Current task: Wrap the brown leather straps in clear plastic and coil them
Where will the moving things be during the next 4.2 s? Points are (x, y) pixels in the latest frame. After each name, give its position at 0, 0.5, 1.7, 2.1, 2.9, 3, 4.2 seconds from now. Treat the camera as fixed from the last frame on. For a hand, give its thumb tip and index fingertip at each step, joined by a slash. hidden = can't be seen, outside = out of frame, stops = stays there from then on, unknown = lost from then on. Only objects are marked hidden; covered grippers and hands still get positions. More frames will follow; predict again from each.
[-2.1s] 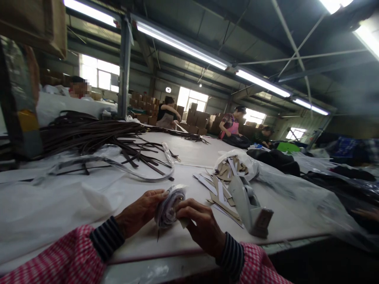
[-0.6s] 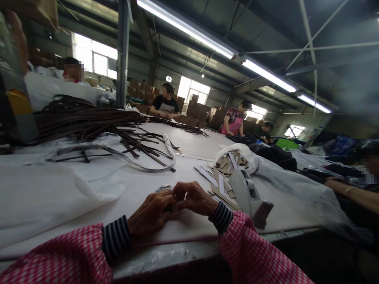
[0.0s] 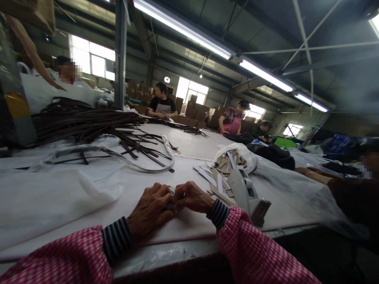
plastic-wrapped brown strap with metal clasp: (171, 196) (171, 196) (173, 199) (176, 199) (177, 200) (177, 200) (171, 187)
left hand: (175, 210)/(173, 206) (175, 211)/(174, 211) (173, 213)/(171, 212) (177, 211)/(172, 212) (175, 209)/(172, 209) (175, 209)/(172, 209) (173, 192)/(169, 192)
right hand: (170, 210)/(174, 207) (173, 207)/(174, 205) (177, 225)/(170, 207) (181, 225)/(174, 208) (263, 196)/(268, 201) (263, 196)/(268, 201) (248, 214)/(253, 222)

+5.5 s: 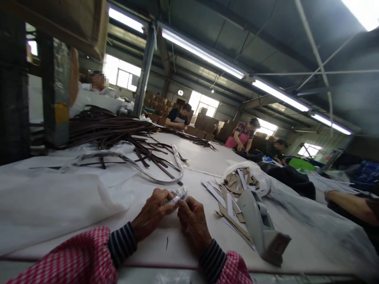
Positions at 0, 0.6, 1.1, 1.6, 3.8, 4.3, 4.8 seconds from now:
plastic-wrapped brown strap with metal clasp: (178, 196) (173, 204) hidden hidden hidden hidden hidden
plastic-wrapped brown strap with metal clasp: (137, 170) (137, 170) (137, 170) (137, 170) (180, 264) outside outside
left hand: (175, 200)/(173, 204) (176, 211)/(174, 210) unknown
right hand: (180, 198)/(182, 210) (179, 209)/(174, 207) (163, 241)/(177, 201) (165, 235)/(168, 229) unknown

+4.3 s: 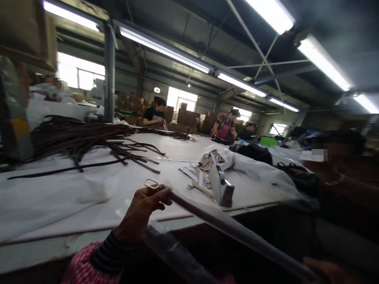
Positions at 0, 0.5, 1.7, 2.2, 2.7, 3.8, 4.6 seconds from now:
plastic-wrapped brown strap with metal clasp: (237, 231) (243, 254) (212, 241) (212, 241) (230, 249) (191, 205) (188, 224)
left hand: (171, 188)/(171, 194) (213, 199)/(209, 213) unknown

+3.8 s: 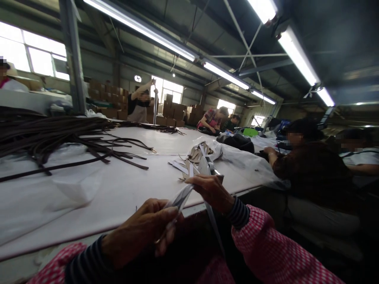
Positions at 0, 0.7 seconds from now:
plastic-wrapped brown strap with metal clasp: (184, 197) (183, 217)
left hand: (180, 207)/(183, 224) (170, 212)/(157, 232)
right hand: (189, 186)/(184, 185) (201, 219)/(197, 230)

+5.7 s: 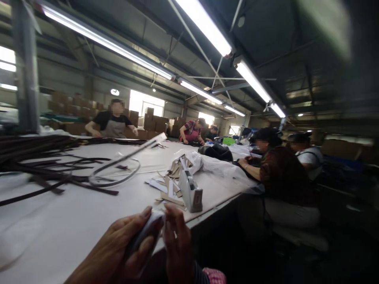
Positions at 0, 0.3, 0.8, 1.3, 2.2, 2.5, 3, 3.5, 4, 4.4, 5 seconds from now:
plastic-wrapped brown strap with metal clasp: (151, 226) (142, 253) (122, 212) (124, 258) (112, 180) (105, 214) (84, 228) (99, 208) (102, 208) (108, 231) (107, 217)
left hand: (154, 210)/(151, 233) (141, 235)/(133, 277) (121, 198)/(132, 199) (118, 272)/(114, 278) (120, 182)/(118, 187) (117, 221)/(108, 226) (93, 209)/(82, 232) (88, 184)/(80, 221) (100, 193)/(108, 202) (100, 238)/(110, 228) (99, 233)/(109, 222)
right hand: (168, 225)/(163, 208) (164, 227)/(155, 227) (123, 283)/outside (145, 231)/(149, 228) (110, 228)/(106, 230) (124, 216)/(125, 225) (112, 205)/(107, 218) (113, 215)/(104, 203) (111, 208)/(113, 209) (111, 244)/(110, 229) (104, 231)/(107, 226)

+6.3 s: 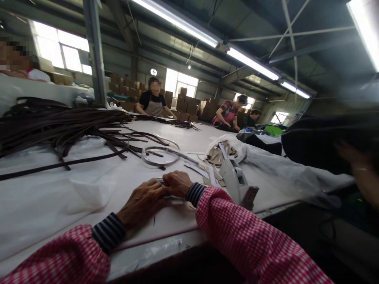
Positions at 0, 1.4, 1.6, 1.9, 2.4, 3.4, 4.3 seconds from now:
plastic-wrapped brown strap with metal clasp: (165, 188) (156, 187) (155, 188) (156, 186) (154, 184) (152, 185) (160, 192)
small cardboard strip: hidden (211, 188) (212, 189) (189, 180) (162, 182) (162, 189) hidden
left hand: (169, 200)/(173, 195) (159, 177)/(157, 187) (155, 175)/(158, 183) (153, 176)/(160, 180) (156, 176)/(159, 184) (155, 178)/(154, 187) (160, 197)/(157, 195)
right hand: (163, 190)/(165, 189) (216, 193)/(216, 198) (218, 187)/(217, 192) (191, 182)/(195, 189) (160, 181)/(163, 189) (176, 197)/(163, 192) (161, 201)/(161, 203)

